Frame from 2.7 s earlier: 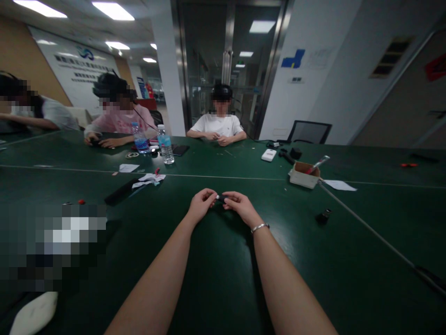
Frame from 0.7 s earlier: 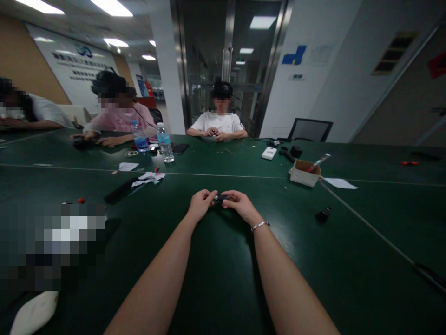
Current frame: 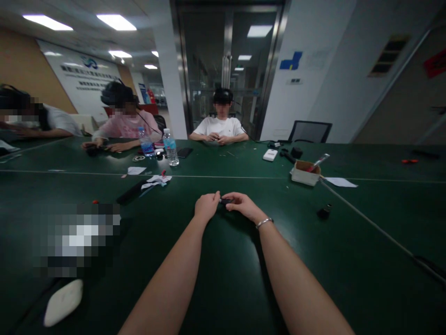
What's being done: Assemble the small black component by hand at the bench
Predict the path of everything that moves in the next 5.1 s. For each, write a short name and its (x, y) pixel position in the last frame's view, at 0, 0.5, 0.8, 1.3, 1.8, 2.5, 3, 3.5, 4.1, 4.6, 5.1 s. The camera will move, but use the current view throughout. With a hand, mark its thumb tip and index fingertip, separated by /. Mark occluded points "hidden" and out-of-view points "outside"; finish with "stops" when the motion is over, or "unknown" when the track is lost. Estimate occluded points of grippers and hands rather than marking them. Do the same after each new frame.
left hand: (220, 192)/(219, 203) (220, 192)/(219, 204) (224, 197)/(223, 200) (223, 197)/(223, 197) (221, 194)/(219, 202) (222, 195)/(221, 200) (223, 197)/(224, 193) (221, 193)/(221, 197) (222, 196)/(223, 193) (220, 195)/(221, 196) (221, 192)/(218, 203)

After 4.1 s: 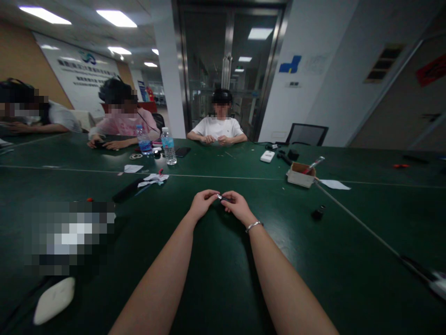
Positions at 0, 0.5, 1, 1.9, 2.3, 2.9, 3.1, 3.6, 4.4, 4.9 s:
left hand: (219, 196)/(219, 193) (217, 195)/(218, 196) (218, 192)/(214, 203) (217, 194)/(216, 200) (217, 193)/(214, 206) (219, 196)/(221, 194) (219, 195)/(219, 199) stops

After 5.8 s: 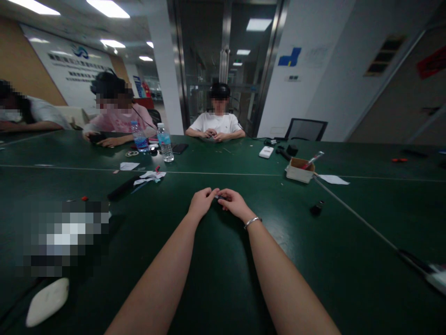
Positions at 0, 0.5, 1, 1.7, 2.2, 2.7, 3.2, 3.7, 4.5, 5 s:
left hand: (217, 189)/(213, 199) (218, 194)/(218, 192) (219, 191)/(215, 199) (218, 191)/(214, 201) (216, 192)/(216, 192) (212, 185)/(213, 193) (217, 190)/(212, 197) (217, 193)/(217, 185) (217, 193)/(218, 188) (217, 189)/(213, 196)

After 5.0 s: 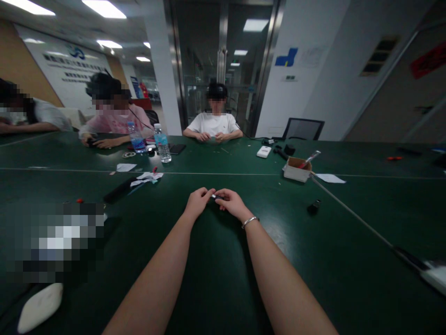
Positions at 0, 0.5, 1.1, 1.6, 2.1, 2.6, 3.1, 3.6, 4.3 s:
left hand: (214, 189)/(211, 196) (214, 192)/(212, 195) (214, 193)/(214, 190) (214, 190)/(209, 200) (214, 187)/(210, 203) (214, 193)/(216, 186) (217, 193)/(216, 191) (215, 193)/(217, 189) (216, 192)/(213, 192)

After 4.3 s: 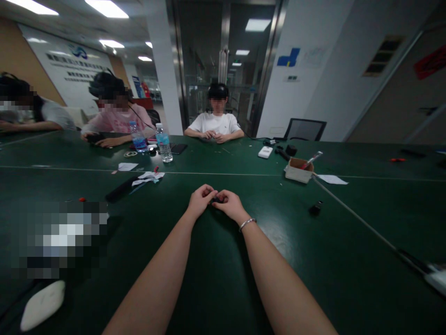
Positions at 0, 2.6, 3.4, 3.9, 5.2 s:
small black component with metal end: (215, 199) (227, 194) (225, 195) (226, 198) (222, 193)
right hand: (213, 204)/(217, 200) (225, 199)/(223, 191) (221, 200)/(221, 194) (221, 201)/(220, 199) (225, 194)/(224, 188)

